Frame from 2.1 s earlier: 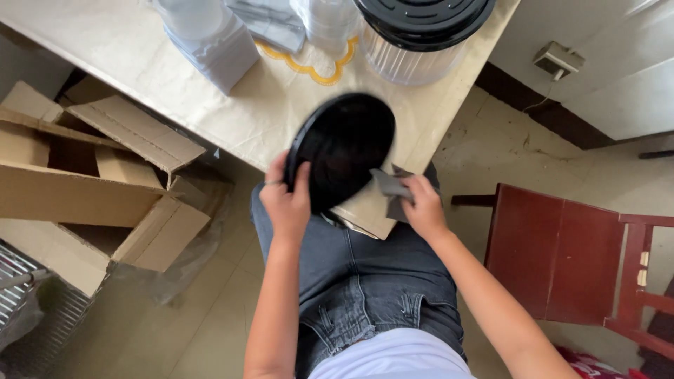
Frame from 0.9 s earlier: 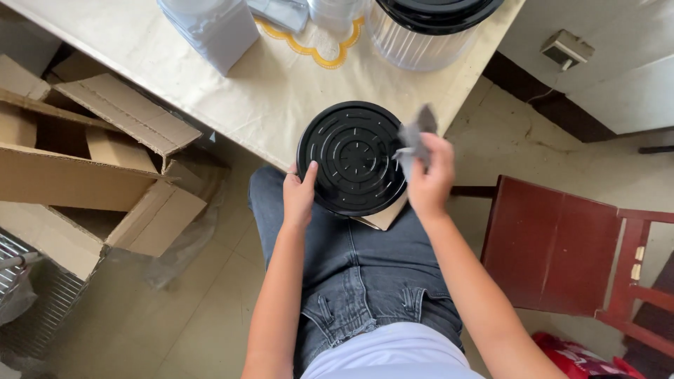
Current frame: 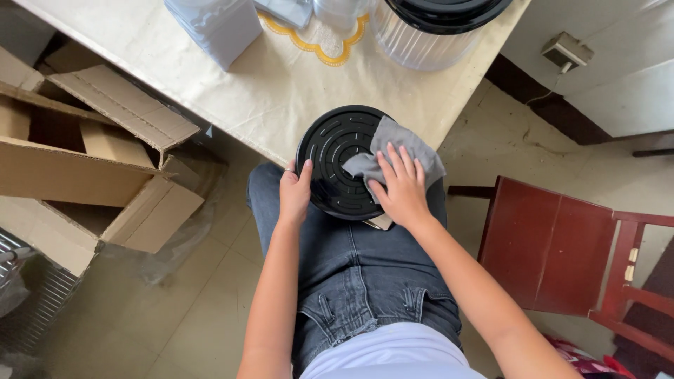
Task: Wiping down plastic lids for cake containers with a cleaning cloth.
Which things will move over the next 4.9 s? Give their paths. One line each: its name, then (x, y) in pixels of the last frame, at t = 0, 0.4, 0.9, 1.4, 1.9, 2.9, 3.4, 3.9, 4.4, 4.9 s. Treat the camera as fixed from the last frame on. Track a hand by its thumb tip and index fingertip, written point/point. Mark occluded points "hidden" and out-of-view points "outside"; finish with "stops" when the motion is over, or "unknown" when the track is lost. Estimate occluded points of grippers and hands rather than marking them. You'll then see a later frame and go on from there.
round black plastic lid: (352, 162) (351, 164) (352, 166) (358, 148) (360, 146) (356, 140) (353, 139) (356, 140) (358, 143) (355, 145)
grey cleaning cloth: (398, 156) (388, 153) (389, 162) (359, 163) (368, 126) (383, 157) (374, 136) (398, 162) (343, 127) (426, 134)
left hand: (308, 161)/(310, 153) (307, 162)/(308, 155) (308, 160)/(309, 154) (311, 141)/(304, 138) (314, 141)/(306, 135) (311, 141)/(306, 138) (310, 141)/(304, 140) (311, 140)/(305, 138) (311, 144)/(304, 140) (312, 142)/(310, 143)
right hand: (373, 187)/(378, 154) (353, 177)/(356, 150) (357, 179)/(365, 157) (332, 196)/(333, 158) (334, 151)/(353, 113) (349, 178)/(367, 144) (347, 142)/(352, 118) (394, 150)/(392, 140) (320, 147)/(315, 118) (416, 145)/(422, 123)

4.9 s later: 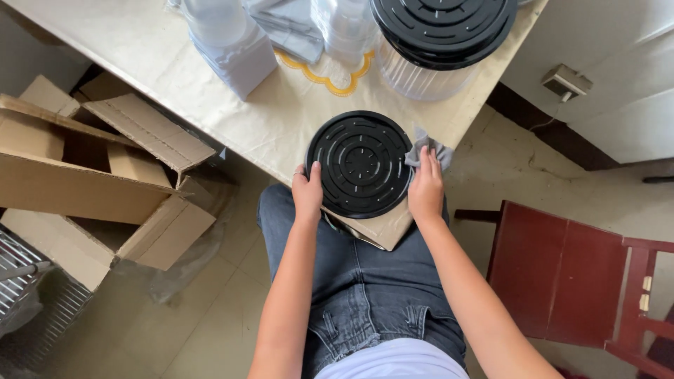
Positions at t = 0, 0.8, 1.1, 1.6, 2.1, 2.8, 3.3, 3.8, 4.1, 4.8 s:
round black plastic lid: (359, 164) (365, 165) (367, 163) (367, 165) (364, 161) (359, 156) (361, 157) (294, 138) (296, 132) (296, 132)
grey cleaning cloth: (428, 154) (433, 159) (390, 143) (359, 179) (382, 167) (356, 142) (383, 191) (447, 229) (444, 228) (449, 235)
round black plastic lid: (443, 8) (443, 8) (443, 8) (443, 8) (443, 8) (443, 8) (443, 8) (443, 8) (443, 8) (483, 31)
left hand: (318, 161)/(316, 162) (343, 200)/(318, 162) (347, 202)/(309, 162) (342, 206)/(308, 163) (350, 205)/(309, 163) (347, 202)/(304, 164) (342, 197)/(306, 162) (280, 165)/(258, 152) (404, 104)/(412, 71) (451, 35)/(443, 38)
right hand: (418, 164)/(424, 143) (449, 168)/(441, 152) (356, 164)/(369, 131) (343, 212)/(336, 188) (358, 178)/(373, 152) (336, 158)/(330, 130) (387, 185)/(380, 176) (497, 212)/(460, 206) (461, 221)/(448, 216) (470, 229)/(455, 223)

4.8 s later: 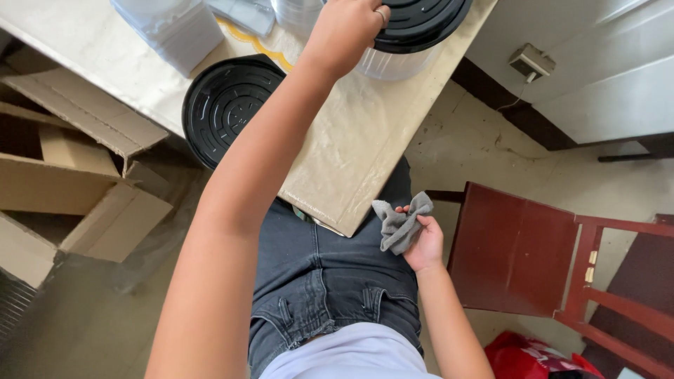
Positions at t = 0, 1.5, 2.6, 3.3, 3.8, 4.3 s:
grey cleaning cloth: (401, 222) (417, 139) (418, 112) (386, 86) (347, 177) (376, 185)
round black plastic lid: (405, 3) outside outside outside (235, 86) hidden
round black plastic lid: hidden hidden hidden hidden (244, 88) (321, 142)
left hand: (387, 10)/(379, 14) (359, 61)/(370, 49) (378, 46)/(383, 26) (366, 53)/(369, 28) (225, 147)/(212, 137) (253, 178)/(250, 162)
right hand: (421, 216)/(408, 210) (381, 114)/(379, 91) (437, 78)/(435, 78) (414, 35)/(406, 40) (334, 161)/(329, 150) (371, 153)/(373, 148)

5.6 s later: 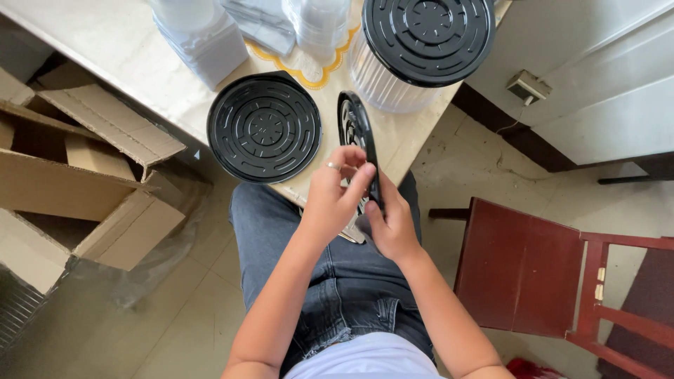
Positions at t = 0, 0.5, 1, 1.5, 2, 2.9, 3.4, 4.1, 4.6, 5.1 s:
grey cleaning cloth: (364, 221) (366, 224) (369, 221) (370, 223) (370, 223) (362, 221) (367, 223) (423, 216) (465, 173) (454, 143)
round black plastic lid: (356, 147) (351, 143) (346, 141) (342, 140) (343, 138) (338, 135) (342, 136) (292, 152) (325, 156) (346, 177)
round black plastic lid: (364, 147) (359, 141) (352, 139) (346, 139) (346, 137) (339, 134) (345, 135) (395, 150) (507, 81) (464, 38)
left hand: (367, 167)/(366, 166) (362, 188)/(364, 178) (359, 183)/(364, 174) (361, 183)/(366, 173) (362, 185)/(363, 172) (362, 184)/(353, 163) (349, 180)/(346, 164) (260, 169)/(255, 158) (292, 199)/(293, 184) (334, 237)/(348, 226)
right hand: (366, 202)/(375, 166) (371, 190)/(372, 156) (375, 184)/(366, 159) (376, 181)/(361, 166) (375, 180)/(363, 162) (362, 182)/(362, 151) (370, 180)/(377, 150) (433, 172)/(435, 171) (538, 147)/(521, 130) (488, 86)/(453, 103)

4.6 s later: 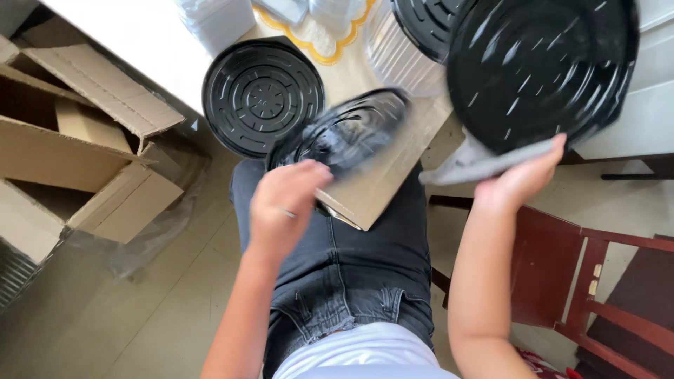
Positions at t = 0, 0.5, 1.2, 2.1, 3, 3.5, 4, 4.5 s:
grey cleaning cloth: (479, 163) (470, 130) (404, 146) (330, 141) (384, 175) (391, 199) (346, 204) (293, 169)
round black plastic lid: (339, 137) (355, 160) (363, 158) (361, 152) (367, 152) (370, 161) stops
round black plastic lid: (542, 65) (497, 14) stops
left hand: (301, 181)/(304, 165) (340, 222)/(355, 212) (337, 212)/(352, 185) (350, 208)/(353, 195) (348, 206)/(365, 186) (348, 180)/(358, 148) (351, 168)/(347, 164) (342, 169)/(337, 157)
right hand: (562, 140)/(544, 121) (513, 71)/(473, 87) (366, 160)/(391, 134) (295, 167)/(301, 157) (386, 177)/(413, 152) (359, 223)/(380, 186) (325, 228)/(324, 208) (293, 181)/(302, 146)

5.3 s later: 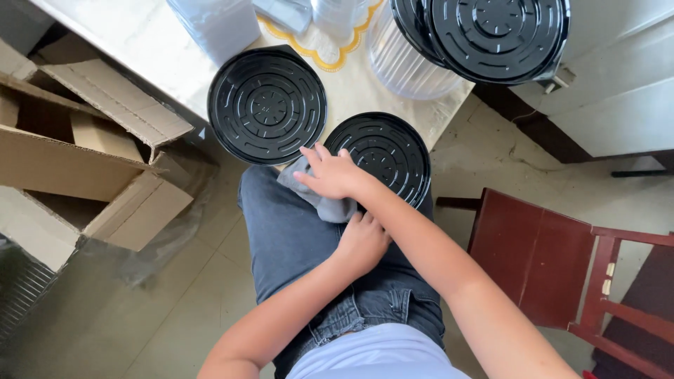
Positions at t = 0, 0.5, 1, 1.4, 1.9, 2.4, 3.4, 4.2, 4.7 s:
grey cleaning cloth: (319, 189) (315, 169) (369, 132) (394, 139) (369, 149) (389, 161) (390, 145) (391, 135) (417, 145)
left hand: (382, 237)/(393, 224) (396, 201)/(396, 171) (398, 213)/(401, 172) (394, 203)/(394, 166) (358, 184)/(354, 141) (356, 180)/(347, 140) (359, 184)/(372, 176) (358, 179)/(365, 172) (354, 179)/(360, 156)
right hand: (299, 176)/(305, 148) (312, 175)/(318, 138) (379, 134)/(401, 108) (397, 177)/(418, 154) (363, 187)/(370, 171) (377, 187)/(398, 159) (418, 138)/(435, 120) (364, 153)/(373, 123) (378, 159)/(398, 131)

